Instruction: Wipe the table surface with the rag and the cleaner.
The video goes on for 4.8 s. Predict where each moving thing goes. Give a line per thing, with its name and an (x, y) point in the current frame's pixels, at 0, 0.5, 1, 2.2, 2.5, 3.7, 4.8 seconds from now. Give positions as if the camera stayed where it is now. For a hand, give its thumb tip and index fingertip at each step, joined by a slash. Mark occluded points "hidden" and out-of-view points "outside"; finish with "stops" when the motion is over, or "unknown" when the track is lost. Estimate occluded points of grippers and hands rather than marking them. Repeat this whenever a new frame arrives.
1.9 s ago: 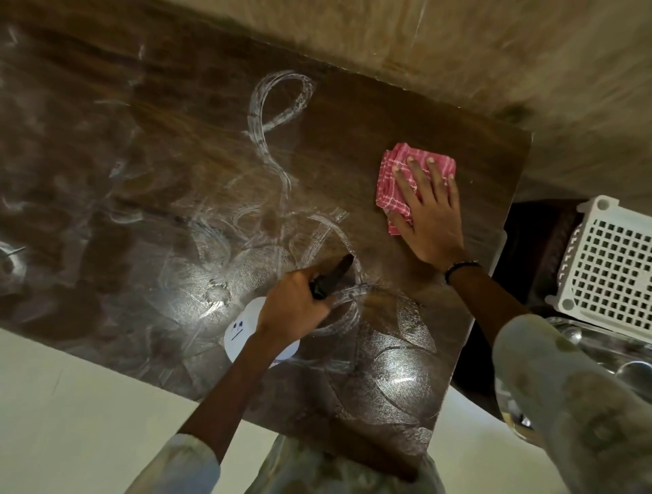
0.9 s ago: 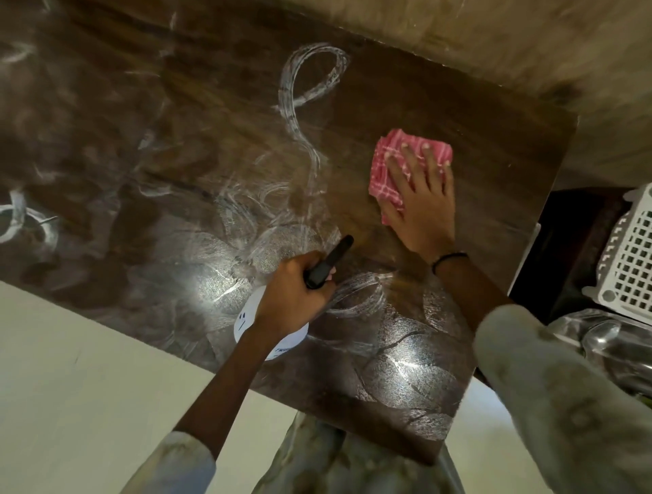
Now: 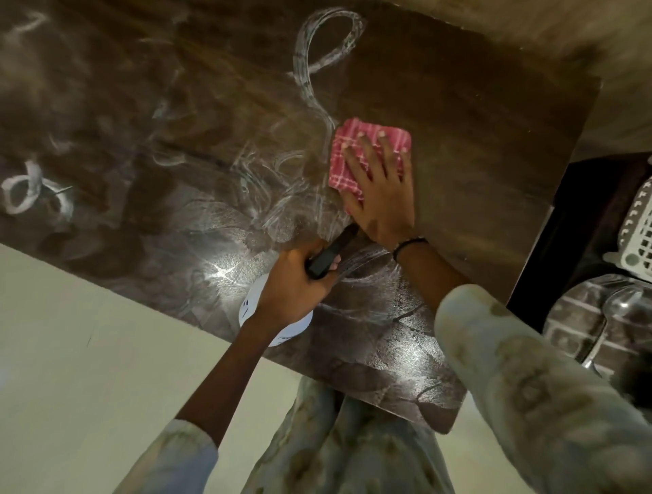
pink checkered rag: (369, 160) (442, 214) (443, 225) (340, 273) (377, 269) (389, 385) (277, 337)
white spray bottle with black nozzle: (290, 290) (296, 345) (288, 360) (261, 378) (242, 383) (248, 431) (186, 412)
left hand: (333, 266)/(335, 261) (345, 326)/(347, 323) (331, 333)/(329, 340) (301, 351)/(305, 342) (283, 360)/(290, 348) (287, 408)/(286, 406) (220, 391)/(227, 382)
right hand: (341, 187)/(350, 148) (412, 234)/(431, 197) (412, 244)/(431, 207) (326, 303)/(322, 265) (357, 295)/(361, 255) (361, 409)/(373, 371) (271, 367)/(260, 332)

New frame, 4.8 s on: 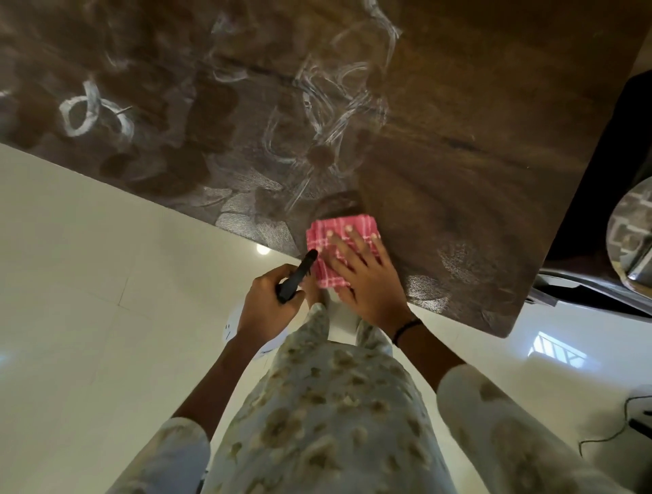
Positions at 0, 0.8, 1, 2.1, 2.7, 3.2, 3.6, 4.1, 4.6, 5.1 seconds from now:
pink checkered rag: (342, 251) (344, 202) (296, 211) (358, 207) (379, 200) (386, 126) (342, 174) (341, 111) (411, 119) (410, 118)
white spray bottle with black nozzle: (267, 311) (239, 308) (231, 300) (236, 252) (267, 225) (261, 212) (263, 190) (269, 172) (297, 155) (295, 126)
left hand: (297, 292)/(302, 286) (268, 280)/(270, 280) (258, 276)/(266, 270) (272, 232)/(281, 225) (308, 201)/(309, 201) (300, 183)/(302, 183) (304, 162)/(301, 166) (305, 143)/(306, 145) (339, 131)/(345, 125) (338, 104)/(341, 98)
right hand: (336, 279)/(326, 245) (327, 230)/(327, 192) (285, 241)/(279, 204) (341, 233)/(345, 197) (359, 222)/(367, 189) (361, 148)/(376, 115) (333, 200)/(327, 167) (320, 140)/(321, 101) (390, 148)/(397, 105) (390, 147)/(396, 105)

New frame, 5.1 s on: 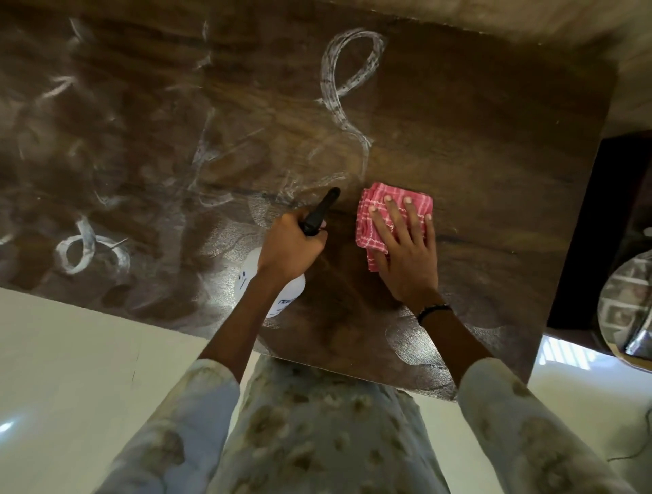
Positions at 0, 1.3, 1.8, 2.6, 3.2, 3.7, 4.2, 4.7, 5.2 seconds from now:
pink checkered rag: (393, 221) (361, 162) (325, 197) (370, 136) (380, 28) (368, 82) (296, 72) (330, 55) (245, 30)
white spray bottle with black nozzle: (284, 260) (233, 225) (235, 212) (265, 156) (251, 145) (239, 139) (204, 142) (193, 137) (176, 140)
left hand: (322, 230)/(325, 228) (275, 197)/(278, 193) (278, 187)/(272, 193) (311, 127)/(306, 130) (291, 110)/(290, 115) (278, 101)/(277, 108) (242, 103)/(242, 103) (230, 101)/(225, 100) (211, 100)/(206, 102)
right hand: (378, 249)/(378, 210) (344, 186)/(348, 150) (320, 227)/(310, 193) (350, 161)/(358, 125) (355, 52)/(369, 14) (353, 112)/(355, 76) (285, 104)/(282, 68) (316, 86)/(317, 47) (234, 65)/(229, 28)

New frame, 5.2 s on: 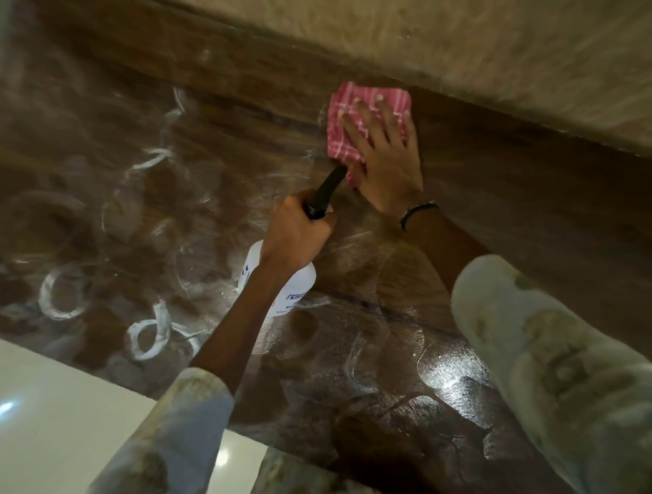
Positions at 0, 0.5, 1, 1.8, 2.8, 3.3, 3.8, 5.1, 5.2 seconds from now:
pink checkered rag: (368, 125) (394, 97) (372, 171) (398, 184) (437, 177) (405, 249) (405, 249) (290, 248) (284, 277)
white spray bottle with black nozzle: (288, 252) (268, 258) (262, 278) (265, 316) (282, 333) (276, 383) (266, 393) (239, 397) (239, 400)
left hand: (330, 208)/(329, 215) (307, 214)/(306, 220) (303, 233)/(302, 237) (311, 275)/(313, 276) (322, 295)/(328, 291) (321, 344)/(325, 339) (306, 344)/(304, 360) (273, 355)/(273, 352) (272, 359)/(274, 353)
right hand: (348, 159)/(348, 119) (371, 129)/(377, 86) (362, 204)/(354, 165) (381, 215)/(381, 175) (412, 205)/(421, 164) (387, 278)/(388, 237) (386, 277)/(387, 236) (279, 282)/(270, 243) (282, 310)/(264, 274)

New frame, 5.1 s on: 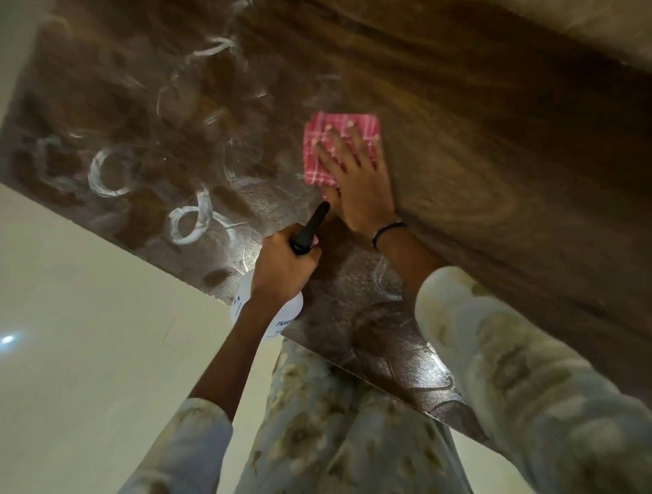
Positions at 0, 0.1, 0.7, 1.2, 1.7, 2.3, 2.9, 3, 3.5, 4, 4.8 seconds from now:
pink checkered rag: (341, 151) (331, 179) (406, 210) (441, 221) (412, 216) (409, 252) (396, 289) (413, 288) (381, 353) (350, 333) (299, 278)
white spray bottle with black nozzle: (278, 278) (278, 280) (292, 307) (300, 345) (282, 340) (275, 352) (268, 374) (266, 384) (255, 400) (227, 388) (164, 353)
left hand: (314, 245)/(314, 243) (314, 248)/(315, 244) (336, 277)/(331, 278) (346, 327)/(341, 333) (320, 306)/(316, 320) (310, 315)/(309, 314) (303, 339)/(306, 335) (303, 354)/(309, 348) (296, 382)/(300, 368) (267, 364)/(264, 364) (209, 327)/(214, 326)
right hand: (325, 183)/(321, 144) (323, 212)/(312, 173) (386, 238)/(388, 198) (419, 245)/(428, 206) (388, 241)/(395, 203) (396, 279)/(391, 240) (387, 317)/(379, 280) (397, 315)/(399, 277) (363, 378)/(366, 343) (332, 358)/(334, 324) (283, 303)/(285, 268)

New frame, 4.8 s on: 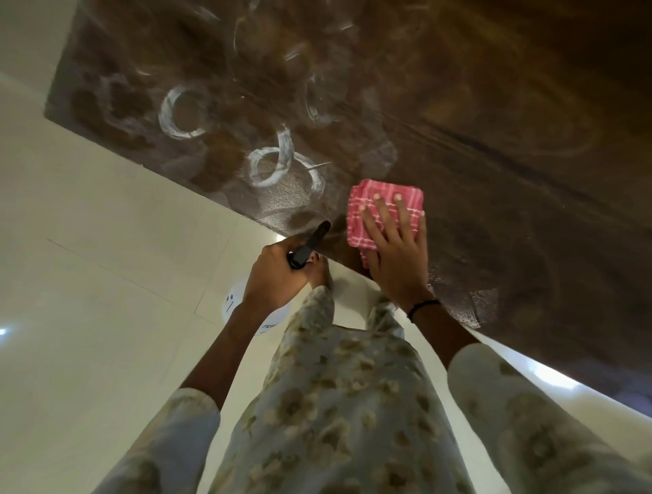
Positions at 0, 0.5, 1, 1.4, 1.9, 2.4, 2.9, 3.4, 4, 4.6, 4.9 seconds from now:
pink checkered rag: (384, 217) (412, 230) (411, 221) (364, 170) (363, 203) (317, 218) (423, 155) (422, 150) (359, 145) (362, 110) (433, 103)
white spray bottle with black nozzle: (270, 285) (262, 278) (257, 261) (250, 260) (239, 243) (234, 229) (287, 200) (293, 188) (288, 173) (291, 159) (314, 139)
left hand: (313, 259)/(316, 258) (303, 252)/(306, 246) (295, 236)/(300, 228) (286, 234)/(290, 224) (276, 217)/(280, 214) (276, 207)/(273, 207) (331, 180)/(331, 176) (331, 162)/(328, 164) (329, 147)/(328, 144) (328, 129)/(325, 131) (356, 109)/(354, 110)
right hand: (368, 243)/(368, 209) (399, 256)/(399, 219) (396, 246)/(398, 210) (343, 197)/(348, 162) (357, 228)/(348, 194) (312, 243)/(302, 216) (404, 178)/(411, 144) (405, 176)/(408, 139) (354, 174)/(345, 142) (357, 141)/(347, 107) (424, 133)/(420, 93)

